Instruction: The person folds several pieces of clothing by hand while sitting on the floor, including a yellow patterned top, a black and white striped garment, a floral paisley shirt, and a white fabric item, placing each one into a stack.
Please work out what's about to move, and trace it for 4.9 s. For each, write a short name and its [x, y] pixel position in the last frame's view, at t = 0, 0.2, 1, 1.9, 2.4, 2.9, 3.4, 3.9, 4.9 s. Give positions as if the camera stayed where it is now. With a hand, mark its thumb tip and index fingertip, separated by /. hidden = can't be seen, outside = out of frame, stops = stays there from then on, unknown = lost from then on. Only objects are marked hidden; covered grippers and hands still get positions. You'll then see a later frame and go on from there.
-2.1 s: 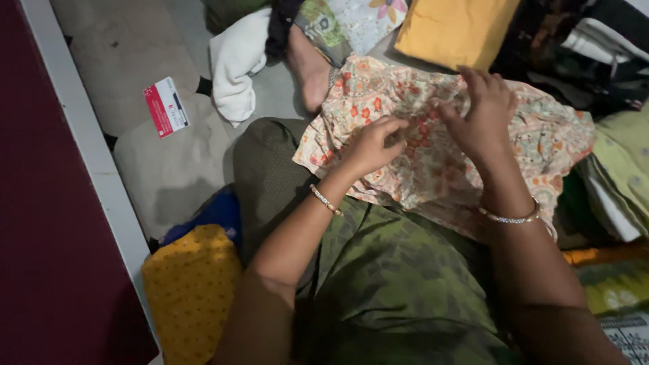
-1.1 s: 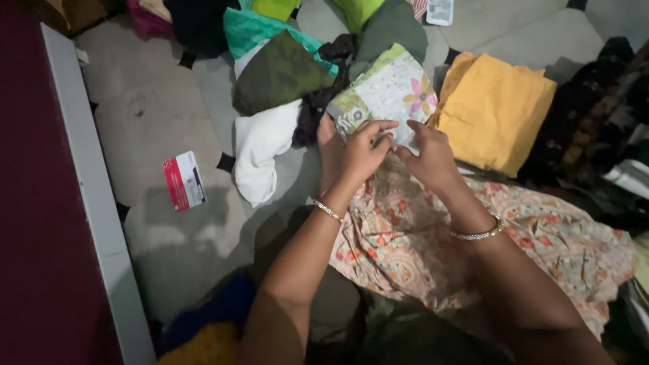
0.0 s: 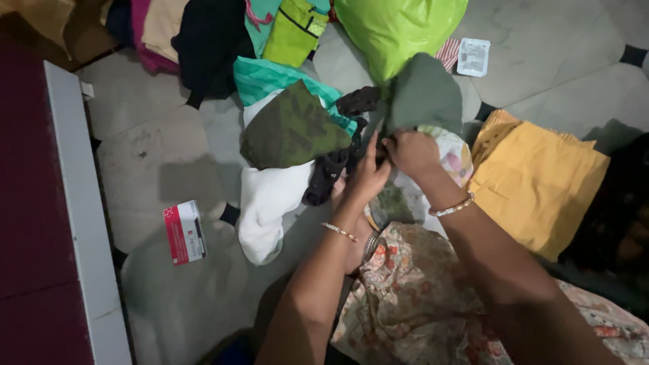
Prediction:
folded grey-green cloth: [421, 96] [424, 99] [422, 100] [475, 65] [553, 116] [610, 358] outside outside [476, 364]
left hand: [390, 161]/[371, 131] [393, 160]/[371, 130] [399, 155]/[374, 124] [395, 156]/[388, 128] [392, 175]/[389, 154] [380, 213]/[427, 203] outside/[455, 303] outside/[423, 320] [444, 363]/[419, 289]
right hand: [385, 141]/[395, 142] [400, 132]/[419, 120] [440, 123]/[447, 121] [495, 70]/[506, 46] [598, 94]/[629, 66] outside outside outside [532, 337]/[551, 335]

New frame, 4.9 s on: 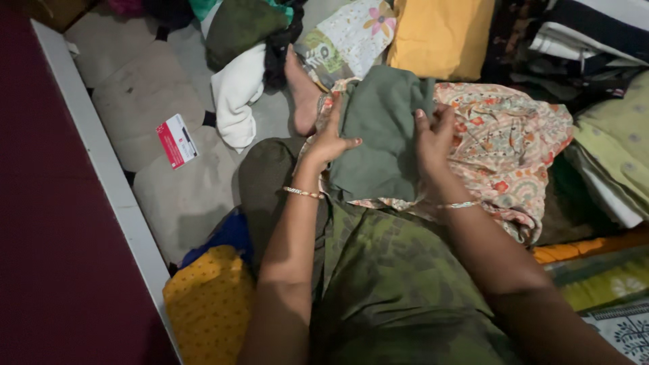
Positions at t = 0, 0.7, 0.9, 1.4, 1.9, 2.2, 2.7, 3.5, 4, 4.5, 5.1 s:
folded grey-green cloth: [381, 137] [378, 134] [376, 137] [377, 135] [377, 135] [377, 135] [377, 135] [372, 131] [368, 127] [364, 128] [359, 123]
left hand: [361, 143]/[339, 97] [364, 111]/[351, 102] [357, 113]/[345, 105] [348, 108]/[339, 98] [374, 109]/[379, 91] [382, 108]/[377, 83] [378, 107]/[374, 83] [361, 120]/[337, 94] [351, 116]/[336, 99] [348, 112]/[334, 97] [348, 111]/[334, 93]
right hand: [418, 114]/[430, 110] [415, 117]/[443, 95] [412, 118]/[435, 91] [362, 133]/[367, 101] [363, 137]/[372, 105] [364, 138]/[379, 102] [368, 141]/[385, 100] [381, 133]/[400, 104] [388, 131]/[399, 110] [387, 134]/[396, 111] [386, 141]/[394, 120]

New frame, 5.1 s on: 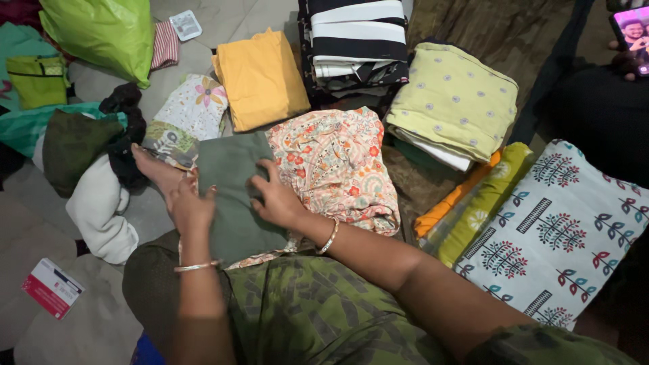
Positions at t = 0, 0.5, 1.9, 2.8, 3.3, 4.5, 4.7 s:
floral paisley shirt: [312, 177] [312, 177] [305, 175] [278, 174] [238, 182] [227, 192] [223, 191]
left hand: [214, 188]/[193, 178] [253, 177]/[232, 152] [276, 179]/[266, 149] [231, 165]/[246, 153] [157, 191]/[199, 170] [191, 248]/[157, 245] [180, 249]/[143, 244]
right hand: [254, 203]/[251, 183] [255, 194]/[253, 162] [346, 147]/[352, 136] [262, 137]/[249, 141] [196, 173]/[190, 172] [213, 256]/[194, 220] [218, 257]/[195, 221]

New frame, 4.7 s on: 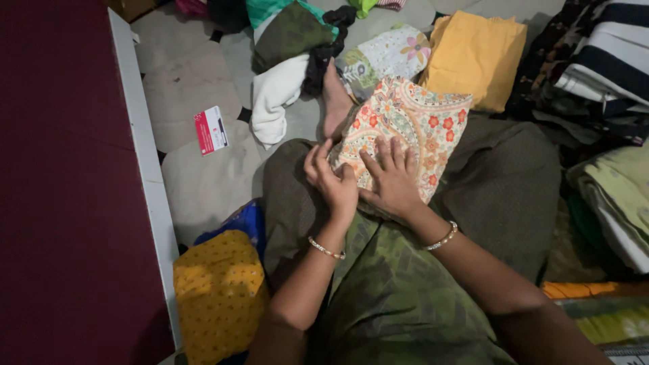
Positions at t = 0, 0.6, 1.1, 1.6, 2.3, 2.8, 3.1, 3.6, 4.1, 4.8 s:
floral paisley shirt: [402, 142] [409, 143] [390, 151] [390, 150] [383, 152] [445, 159] [530, 192] outside outside outside
folded grey-green cloth: hidden hidden hidden hidden [371, 215] [442, 272] [511, 328] outside outside outside
left hand: [346, 165]/[330, 143] [376, 140]/[345, 112] [369, 143]/[361, 139] [373, 143]/[370, 132] [382, 144]/[374, 122] [462, 152]/[467, 114] [572, 188]/[585, 135] outside outside outside
right hand: [359, 192]/[363, 151] [353, 190]/[364, 151] [377, 173]/[381, 152] [420, 164]/[465, 143] [446, 164]/[468, 151] [564, 198]/[579, 177] outside outside outside outside

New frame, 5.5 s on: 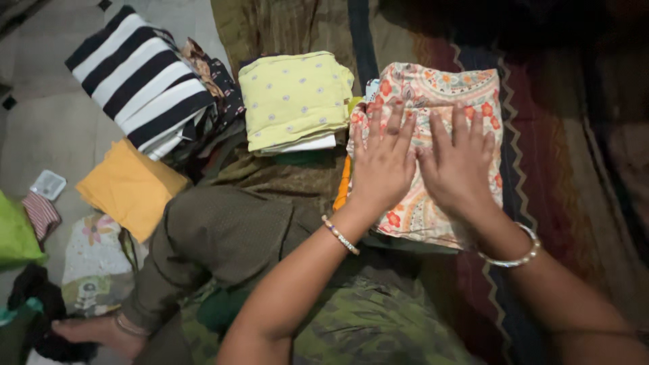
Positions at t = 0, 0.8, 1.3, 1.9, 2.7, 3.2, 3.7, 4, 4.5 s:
left hand: [412, 152]/[410, 116] [405, 160]/[397, 125] [401, 162]/[395, 127] [352, 167]/[338, 134] [207, 268]/[164, 250] outside outside outside outside
right hand: [419, 152]/[435, 115] [409, 155]/[417, 123] [406, 157]/[414, 127] [343, 161]/[344, 124] [225, 223]/[215, 184] [176, 280]/[161, 243] [142, 334]/[124, 302] [121, 362]/[104, 334] outside

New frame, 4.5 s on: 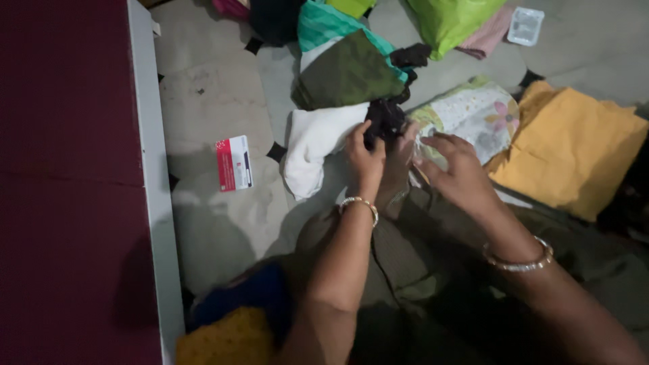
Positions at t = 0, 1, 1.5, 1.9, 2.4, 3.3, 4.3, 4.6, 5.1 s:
olive camouflage-patterned cloth: [347, 74] [338, 80] [364, 115] [402, 154] [475, 203] [587, 286] [576, 276] [612, 306] outside
left hand: [378, 137]/[368, 122] [360, 124]/[360, 115] [334, 134]/[359, 118] [349, 149]/[382, 136] [430, 179]/[476, 173] [559, 261]/[569, 260] [567, 316]/[552, 268] [580, 312]/[559, 266] [577, 291]/[558, 256]
right hand: [420, 161]/[425, 140] [358, 82]/[361, 69] [393, 157]/[380, 136] [435, 220]/[417, 206] [533, 296]/[521, 269] outside outside outside outside

